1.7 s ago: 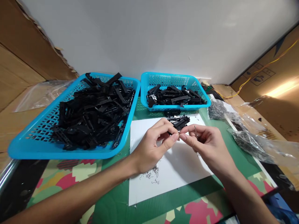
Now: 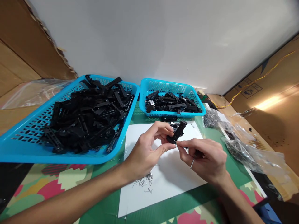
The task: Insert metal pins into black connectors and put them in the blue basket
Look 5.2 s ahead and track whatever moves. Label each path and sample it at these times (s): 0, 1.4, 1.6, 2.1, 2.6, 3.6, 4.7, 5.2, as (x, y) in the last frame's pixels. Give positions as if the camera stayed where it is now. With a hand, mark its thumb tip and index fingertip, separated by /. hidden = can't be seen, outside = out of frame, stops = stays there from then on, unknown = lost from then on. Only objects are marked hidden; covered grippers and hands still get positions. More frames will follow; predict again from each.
black plastic connector: (178, 133) (177, 151) (178, 151) (172, 152) (172, 152) (163, 134) hidden hidden
bunch of black connectors: (172, 127) (172, 127) (172, 127) (172, 127) (172, 127) (169, 132) (175, 79) hidden
left hand: (175, 144)/(172, 133) (178, 155)/(177, 150) (175, 155)/(176, 151) (172, 156)/(174, 156) (170, 156)/(172, 157) (163, 135)/(162, 136) (174, 71)/(172, 74) (149, 84)/(149, 90)
right hand: (182, 144)/(178, 149) (187, 153)/(183, 153) (192, 149)/(181, 148) (177, 142)/(179, 147) (178, 143)/(180, 148) (168, 144)/(163, 123) (170, 91)/(169, 80) (173, 88)/(171, 85)

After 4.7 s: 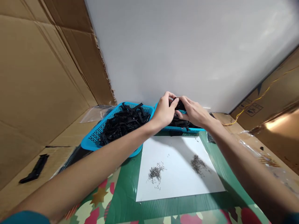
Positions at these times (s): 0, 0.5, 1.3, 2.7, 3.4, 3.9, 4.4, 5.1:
black plastic connector: hidden hidden hidden (168, 165) (178, 147) (186, 147) (179, 153) (180, 153)
left hand: (177, 100)/(176, 101) (162, 107)/(162, 110) (136, 118)/(133, 118) (171, 169)/(164, 159) (178, 160)/(176, 166) (187, 158)/(183, 156) (182, 156)/(183, 158) (182, 157)/(184, 155)
right hand: (175, 111)/(175, 103) (178, 109)/(178, 106) (208, 143)/(204, 145) (219, 165)/(221, 169) (212, 158)/(213, 164) (200, 156)/(202, 164) (186, 159)/(188, 164) (186, 154)/(187, 159)

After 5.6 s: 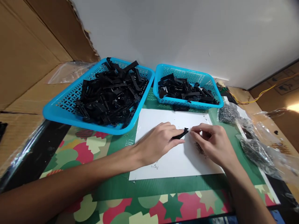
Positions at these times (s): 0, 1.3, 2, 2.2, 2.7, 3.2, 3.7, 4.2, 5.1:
black plastic connector: (180, 134) (178, 134) (178, 133) (178, 131) (173, 116) (176, 117) (183, 121) (182, 124) (183, 121)
thin metal rod tool: hidden hidden (197, 123) (195, 123) (169, 144) (183, 148) hidden hidden hidden
left hand: (185, 142)/(185, 137) (182, 139)/(186, 133) (180, 137)/(187, 133) (180, 134)/(187, 130) (176, 119)/(178, 118) (176, 125)/(183, 125) (180, 135)/(183, 136) (179, 138)/(183, 140) (179, 133)/(177, 124)
right hand: (192, 132)/(190, 136) (203, 126)/(193, 124) (191, 123)/(191, 128) (192, 123)/(190, 127) (168, 144)/(164, 145) (178, 145)/(176, 150) (182, 133)/(183, 132) (183, 137)/(182, 140) (184, 135)/(185, 141)

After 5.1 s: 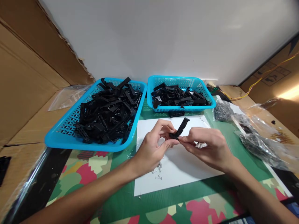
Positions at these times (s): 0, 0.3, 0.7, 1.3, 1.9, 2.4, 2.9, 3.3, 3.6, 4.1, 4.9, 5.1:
black plastic connector: (180, 129) (183, 134) (184, 133) (183, 139) (179, 143) (176, 145) (175, 131) (173, 93) hidden hidden hidden hidden
black plastic connector: hidden hidden hidden hidden hidden hidden hidden hidden (127, 102) (154, 117) (178, 127) (187, 136)
thin metal rod tool: hidden hidden hidden hidden (188, 129) (184, 133) (177, 107) (172, 90) (167, 94) (156, 101) (230, 129) (224, 140)
left hand: (179, 141)/(174, 133) (179, 136)/(176, 138) (180, 140)/(179, 136) (178, 145)/(182, 142) (179, 147)/(180, 146) (176, 148)/(177, 149) (170, 133)/(170, 132) (160, 128)/(164, 126) (157, 129)/(163, 129) (151, 122)/(155, 117) (173, 131)/(177, 128) (180, 139)/(185, 133)
right hand: (184, 142)/(184, 148) (181, 142)/(182, 143) (186, 137)/(183, 141) (192, 124)/(190, 125) (179, 131)/(181, 135) (175, 137)/(178, 142) (178, 132)/(175, 132) (165, 92)/(166, 97) (124, 106)/(131, 107) (146, 105)/(152, 114) (217, 129)/(214, 134) (219, 140)/(220, 144)

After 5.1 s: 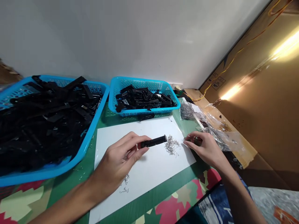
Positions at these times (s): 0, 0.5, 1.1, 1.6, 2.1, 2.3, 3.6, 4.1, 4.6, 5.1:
black plastic connector: (153, 142) (153, 141) (144, 149) (147, 148) (148, 148) (147, 148) (149, 148) (149, 147) (150, 146) (129, 135)
thin metal rod tool: (189, 139) hidden hidden hidden hidden hidden (159, 131) (157, 134) (158, 136) (148, 146)
left hand: (146, 147)/(152, 139) (149, 151)/(152, 143) (147, 152)/(151, 156) (151, 156)/(154, 148) (151, 157)/(153, 149) (151, 156)/(153, 148) (145, 156)/(152, 156) (144, 156)/(154, 150) (147, 156)/(152, 156) (137, 137)/(139, 134)
right hand: (185, 140)/(186, 143) (186, 138)/(187, 142) (152, 149)/(153, 152) (158, 139)/(159, 143) (157, 140)/(156, 141) (157, 142)/(157, 143) (152, 129)/(156, 134) (151, 132)/(155, 137) (151, 133)/(154, 138) (146, 153)/(142, 159)

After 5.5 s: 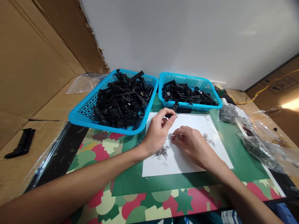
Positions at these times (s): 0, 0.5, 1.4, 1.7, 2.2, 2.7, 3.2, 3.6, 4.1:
black plastic connector: (172, 111) (175, 114) (174, 115) (174, 114) (184, 117) (179, 118) (182, 116) (186, 117) (188, 121)
thin metal rod tool: (177, 136) (178, 135) (179, 134) (181, 132) (184, 129) (187, 124) (196, 135) (204, 139) (205, 143)
left hand: (178, 116)/(177, 119) (179, 117)/(179, 122) (178, 118)/(178, 122) (178, 119)/(178, 122) (184, 122)/(187, 125) (182, 124)/(184, 127) (182, 126)/(188, 125) (183, 127)/(182, 112) (183, 131)/(184, 121)
right hand: (174, 139)/(172, 141) (183, 130)/(185, 135) (182, 136)/(180, 138) (184, 135)/(181, 138) (187, 123)/(184, 124) (188, 124)/(184, 122) (192, 127)/(188, 128) (194, 127)/(191, 130) (190, 132)/(191, 136)

